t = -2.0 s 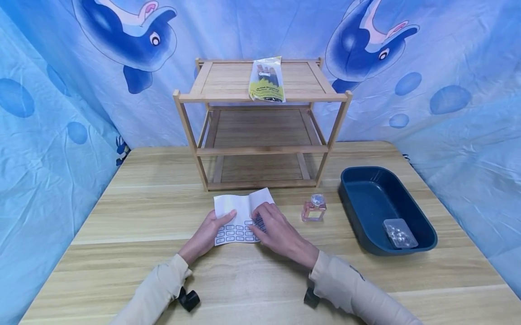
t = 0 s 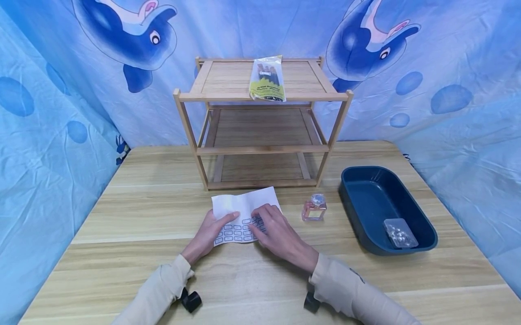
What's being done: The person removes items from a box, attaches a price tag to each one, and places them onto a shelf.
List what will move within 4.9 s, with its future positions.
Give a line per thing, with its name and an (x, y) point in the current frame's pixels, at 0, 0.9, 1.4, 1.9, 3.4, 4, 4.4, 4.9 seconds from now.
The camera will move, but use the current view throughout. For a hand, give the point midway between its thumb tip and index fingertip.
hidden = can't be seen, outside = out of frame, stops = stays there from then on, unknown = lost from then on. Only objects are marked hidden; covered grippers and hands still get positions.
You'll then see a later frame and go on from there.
small blue-bordered price sticker: (246, 221) (247, 221) (248, 222) (249, 221) (249, 219) (253, 216) (257, 215) (259, 215)
right hand: (246, 224) (245, 224) (248, 224) (249, 222) (249, 222) (254, 220) (257, 218) (259, 219)

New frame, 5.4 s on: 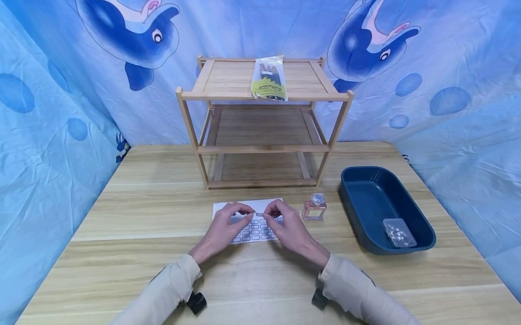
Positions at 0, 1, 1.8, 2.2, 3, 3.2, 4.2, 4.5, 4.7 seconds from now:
small blue-bordered price sticker: (259, 214) (264, 214) (279, 213) (289, 212) (306, 212) (309, 212) (315, 211) stops
left hand: (248, 216) (254, 218) (270, 215) (280, 215) (298, 214) (300, 213) (308, 215) stops
right hand: (260, 217) (265, 215) (281, 216) (291, 216) (309, 215) (312, 214) (318, 215) stops

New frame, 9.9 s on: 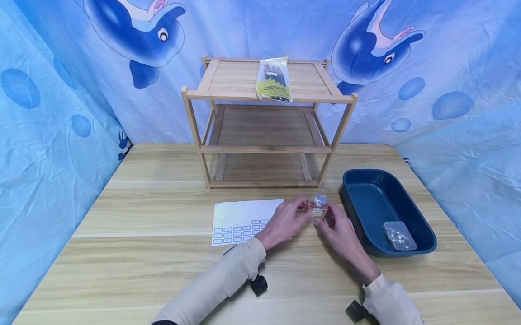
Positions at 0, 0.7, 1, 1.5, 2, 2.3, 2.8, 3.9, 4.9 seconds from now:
small blue-bordered price sticker: (319, 209) (319, 210) (318, 207) (316, 205) (317, 203) (317, 203) (316, 202) (315, 202) (307, 185)
pink glass perfume bottle: (317, 209) (318, 211) (317, 210) (315, 209) (315, 208) (315, 207) (314, 206) (312, 205) (305, 189)
left hand: (308, 209) (308, 209) (307, 207) (303, 206) (272, 192) (243, 176) (197, 152) (192, 144) (192, 144)
right hand: (316, 212) (317, 214) (316, 213) (314, 213) (316, 211) (316, 211) (314, 210) (314, 210) (305, 191)

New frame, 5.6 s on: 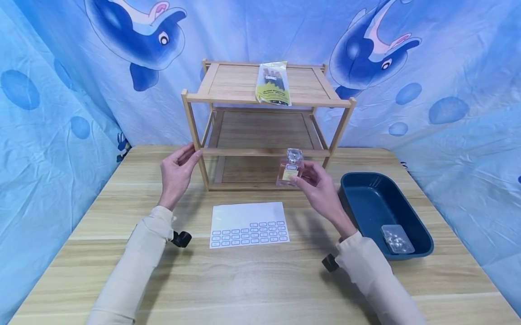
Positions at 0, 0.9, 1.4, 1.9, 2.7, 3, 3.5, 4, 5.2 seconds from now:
small blue-bordered price sticker: (291, 167) (280, 140) (274, 132) (269, 131) (268, 125) stops
pink glass perfume bottle: (291, 171) (279, 143) (274, 136) (269, 133) (268, 128) stops
right hand: (291, 172) (280, 145) (274, 137) (270, 133) (268, 131) (268, 130) (267, 129) (268, 128) (282, 136)

